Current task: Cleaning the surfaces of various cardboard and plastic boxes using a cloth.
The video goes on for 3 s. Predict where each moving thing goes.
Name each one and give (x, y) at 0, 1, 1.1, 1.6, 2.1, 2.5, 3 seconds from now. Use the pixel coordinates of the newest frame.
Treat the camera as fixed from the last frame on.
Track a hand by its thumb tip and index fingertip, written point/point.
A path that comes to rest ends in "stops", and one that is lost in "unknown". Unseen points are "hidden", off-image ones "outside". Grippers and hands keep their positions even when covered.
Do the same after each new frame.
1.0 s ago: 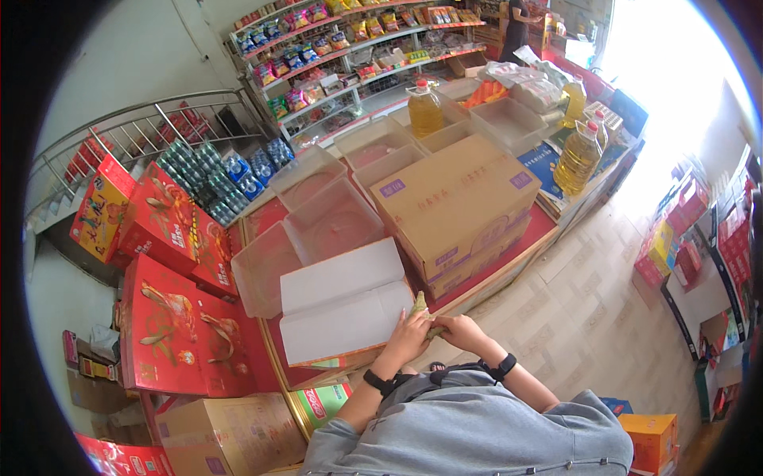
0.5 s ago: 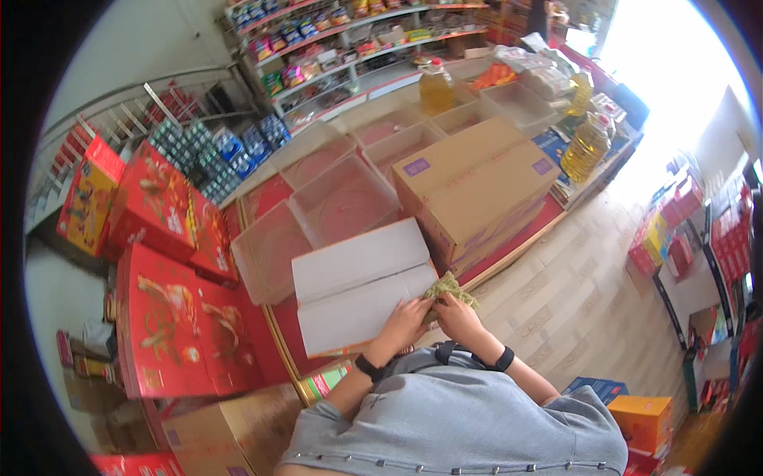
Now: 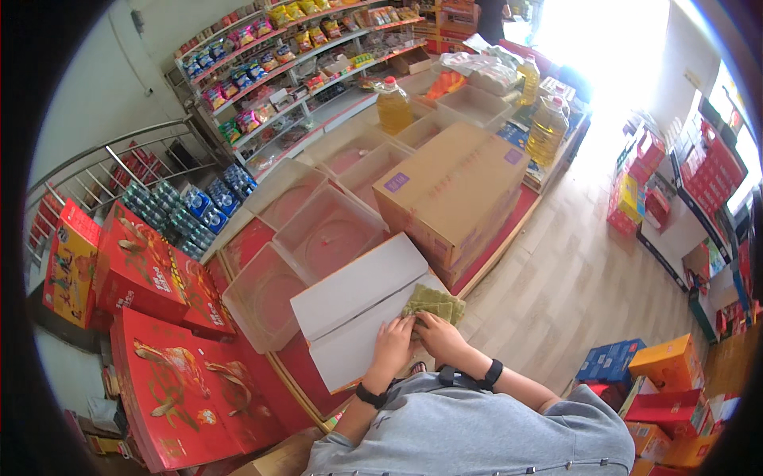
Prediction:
olive green cloth: (434, 306) (433, 288) (433, 302) (465, 315) (450, 353) (436, 351) (436, 354)
left hand: (417, 345)/(413, 317) (425, 343)/(407, 296) (424, 354)/(412, 309) (436, 353)/(450, 320) (412, 352)/(417, 322) (416, 357)/(422, 334) (429, 348)/(436, 318)
right hand: (421, 339)/(414, 324) (415, 322)/(411, 303) (422, 336)/(418, 318) (466, 348)/(455, 333) (470, 331)/(465, 332) (443, 335)/(440, 340) (436, 349)/(437, 346)

